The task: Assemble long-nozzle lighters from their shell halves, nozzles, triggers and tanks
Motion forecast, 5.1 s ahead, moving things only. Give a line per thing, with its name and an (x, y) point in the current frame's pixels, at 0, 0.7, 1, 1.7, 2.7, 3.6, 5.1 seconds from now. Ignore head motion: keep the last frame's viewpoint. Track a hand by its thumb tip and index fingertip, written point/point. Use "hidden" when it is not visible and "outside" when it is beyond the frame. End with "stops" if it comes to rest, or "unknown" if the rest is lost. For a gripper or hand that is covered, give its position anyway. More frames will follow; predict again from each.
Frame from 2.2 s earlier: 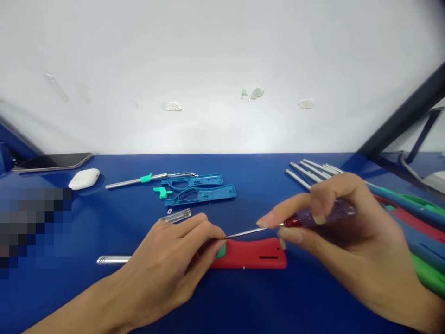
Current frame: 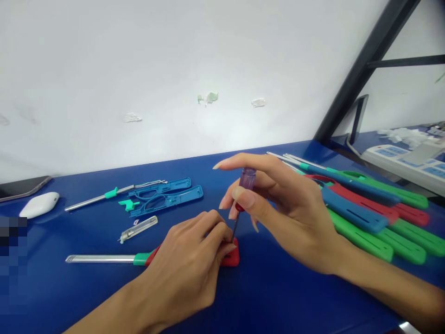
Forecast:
screwdriver with purple handle: (243, 197) (241, 201) (240, 203) (225, 207) (228, 212) (217, 214) (221, 209)
red long-nozzle lighter: (152, 257) (150, 258) (150, 258) (145, 268) stops
tiny metal screw: hidden hidden (226, 239) (204, 243) (204, 245) (198, 244) hidden
left hand: (224, 240)/(229, 253) (223, 243)/(232, 243) (228, 260)/(234, 243) (221, 258)/(227, 244) stops
right hand: (238, 196)/(217, 168) (232, 208)/(209, 183) (232, 210)/(210, 182) (235, 203)/(216, 187) (241, 200)/(221, 192) (227, 216)/(198, 182) (232, 208)/(202, 195)

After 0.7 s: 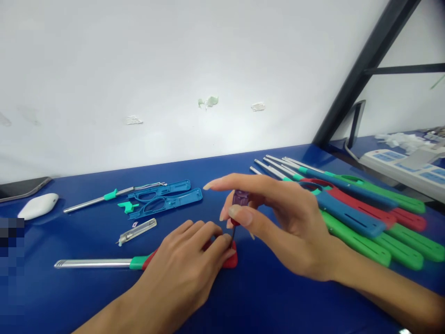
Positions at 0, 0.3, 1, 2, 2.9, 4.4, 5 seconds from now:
screwdriver with purple handle: (239, 206) (238, 208) (224, 211) (226, 216) (216, 219) (219, 213) (221, 220)
red long-nozzle lighter: (148, 262) (149, 261) (144, 272) stops
tiny metal screw: hidden (224, 244) (203, 247) (203, 249) (196, 248) hidden hidden
left hand: (222, 246)/(230, 247) (226, 264)/(232, 247) (219, 261)/(226, 247) stops
right hand: (231, 212)/(208, 188) (231, 215)/(209, 186) (233, 207)/(215, 191) (240, 205)/(220, 197) (226, 220)/(198, 187) (231, 213)/(201, 199) (229, 216)/(209, 203)

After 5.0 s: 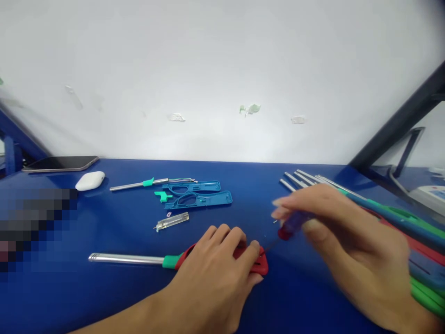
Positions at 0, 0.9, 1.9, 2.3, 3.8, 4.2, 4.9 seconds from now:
screwdriver with purple handle: (287, 229) (287, 232) (288, 231) (286, 233) outside (429, 147) (267, 194)
red long-nozzle lighter: (181, 262) (180, 262) (182, 260) (181, 259) (307, 239) (357, 237) (304, 217)
left hand: (255, 270)/(259, 252) (256, 272)/(257, 255) (257, 268)/(260, 255) (255, 268)/(259, 255) (366, 329)/(366, 320) (326, 260)/(354, 249) (163, 171)/(160, 161)
right hand: (291, 227)/(279, 211) (292, 228)/(282, 216) (294, 229)/(273, 211) (288, 230)/(278, 222) outside outside (221, 207)/(219, 206)

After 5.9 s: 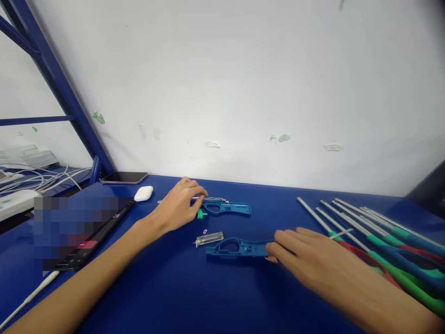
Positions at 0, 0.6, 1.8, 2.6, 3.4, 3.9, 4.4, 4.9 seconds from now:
screwdriver with purple handle: (334, 237) (329, 239) hidden (321, 247) (312, 266) (306, 279) (306, 283) (307, 294)
blue lighter shell half: (240, 249) (237, 257) (243, 243) stops
blue lighter shell half: (228, 209) (228, 209) (256, 219) (239, 294) (255, 267) (257, 294) (262, 295) (261, 301)
metal nozzle with green collar and wires: (207, 199) (207, 199) (207, 199) (191, 198) (225, 229) (200, 290) (193, 325) (188, 315)
left hand: (204, 197)/(207, 197) (207, 206)/(206, 197) (229, 222)/(239, 221) (201, 201)/(201, 192) (235, 231)/(242, 232) (211, 285)/(224, 279) (209, 311)/(224, 314) (192, 312)/(217, 309)
right hand: (280, 248)/(276, 261) (262, 268)/(270, 272) (277, 235)/(276, 202) (263, 306)/(264, 288) (275, 276)/(271, 264) (279, 306)/(274, 282) (277, 309)/(274, 286) (277, 320)/(275, 294)

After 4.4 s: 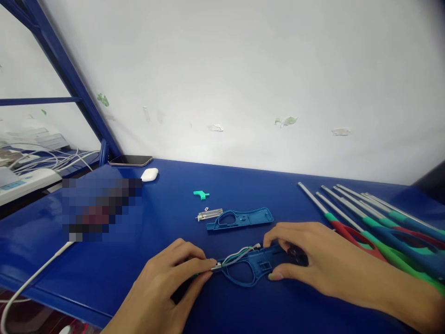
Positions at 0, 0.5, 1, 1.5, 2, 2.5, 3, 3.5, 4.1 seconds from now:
screwdriver with purple handle: (296, 253) (296, 261) (294, 270) (293, 271) (293, 271) (292, 269) stops
blue lighter shell half: (256, 264) (254, 269) (252, 275) (252, 273) (252, 272) (251, 269) stops
metal nozzle with green collar and wires: (193, 276) (189, 270) (186, 270) (185, 269) (188, 270) (187, 267) stops
left hand: (207, 269)/(221, 272) (192, 270)/(215, 269) (182, 271)/(209, 271) (194, 266)/(208, 276) (202, 261)/(205, 283) (198, 258)/(203, 281) (197, 259)/(206, 270) (200, 257)/(207, 274) (203, 268)/(213, 273)
right hand: (268, 272)/(267, 255) (267, 280)/(267, 261) (263, 290)/(259, 268) (265, 287)/(256, 258) (264, 287)/(259, 266) (263, 281)/(256, 261) (266, 278)/(255, 256) (265, 277)/(254, 254) (265, 277)/(259, 261)

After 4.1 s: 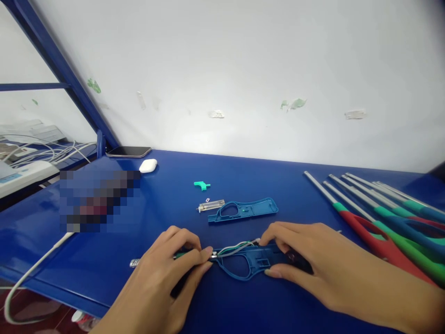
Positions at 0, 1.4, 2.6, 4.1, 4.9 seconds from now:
screwdriver with purple handle: (297, 259) (284, 191) stops
metal nozzle with green collar and wires: (186, 256) (190, 257) (190, 257) (191, 256) (213, 246)
green plastic trigger: (202, 186) hidden (201, 185) (244, 215) (250, 244)
left hand: (203, 260)/(214, 265) (216, 204)/(215, 205) (201, 184)/(204, 183) (232, 212)/(247, 211) (238, 240)/(251, 245)
right hand: (269, 268)/(262, 252) (276, 232)/(259, 227) (258, 244)/(255, 243) (261, 249)/(252, 242) (264, 243)/(254, 237)

